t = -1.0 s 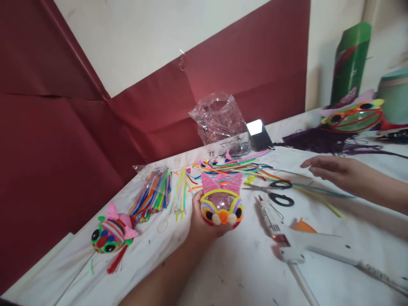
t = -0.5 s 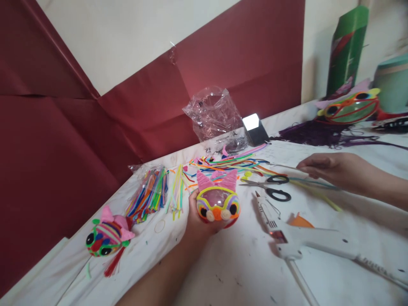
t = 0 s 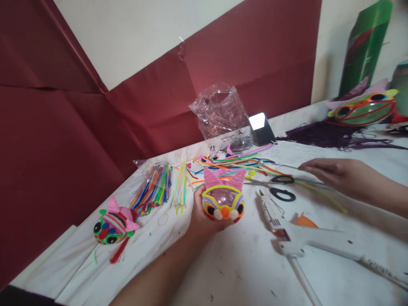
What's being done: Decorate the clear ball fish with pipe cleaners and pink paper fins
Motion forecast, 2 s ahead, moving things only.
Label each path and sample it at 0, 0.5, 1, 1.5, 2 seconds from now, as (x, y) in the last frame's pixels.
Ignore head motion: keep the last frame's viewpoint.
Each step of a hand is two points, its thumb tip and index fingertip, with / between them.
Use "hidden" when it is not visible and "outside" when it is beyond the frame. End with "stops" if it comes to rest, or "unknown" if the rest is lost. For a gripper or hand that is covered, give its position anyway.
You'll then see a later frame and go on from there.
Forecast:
clear ball fish with pink fins and yellow trim: (223, 201) (219, 197) (221, 197) (233, 207) (240, 210)
left hand: (236, 219)/(206, 188) (227, 212)/(203, 185) (231, 214)/(204, 185) (246, 231)/(214, 189) (253, 239)/(221, 192)

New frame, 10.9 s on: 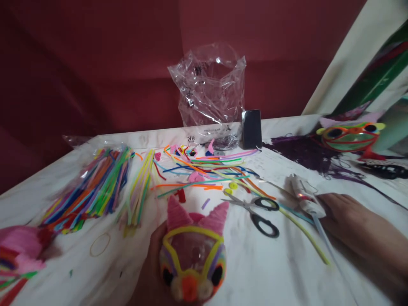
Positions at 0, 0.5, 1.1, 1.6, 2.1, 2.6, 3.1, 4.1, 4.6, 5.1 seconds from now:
clear ball fish with pink fins and yellow trim: (193, 258) (187, 254) (209, 269) (185, 241) (183, 236) (188, 250) stops
left hand: (199, 285)/(171, 222) (203, 296)/(173, 226) outside/(186, 230) (199, 272)/(165, 219) (193, 259)/(162, 217) (200, 284)/(166, 224) (206, 296)/(168, 222) (204, 288)/(168, 223) (207, 291)/(168, 221) (208, 292)/(170, 221)
right hand: (319, 214)/(317, 210) (310, 206)/(316, 212) unknown

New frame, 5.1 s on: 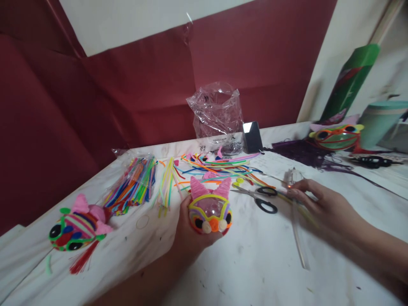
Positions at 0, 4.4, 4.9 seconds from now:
clear ball fish with pink fins and yellow trim: (210, 212) (226, 234) (228, 235)
left hand: (223, 232)/(194, 196) (237, 275)/(210, 206) (238, 278)/(210, 206)
right hand: (290, 191)/(295, 199) (288, 204)/(283, 199) unknown

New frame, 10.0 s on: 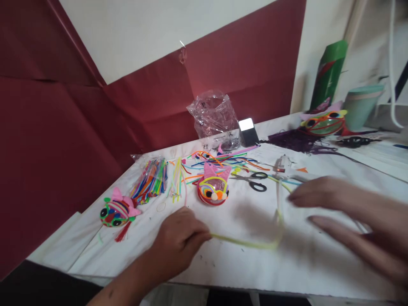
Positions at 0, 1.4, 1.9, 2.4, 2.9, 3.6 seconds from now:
long yellow pipe cleaner: (260, 246) hidden (269, 204) stops
left hand: (208, 227)/(205, 236) (204, 186)/(202, 180) stops
right hand: (305, 212)/(291, 208) (217, 191)/(218, 196) (216, 193)/(217, 198) (218, 197)/(215, 199) (224, 199)/(215, 203) (222, 197)/(217, 201)

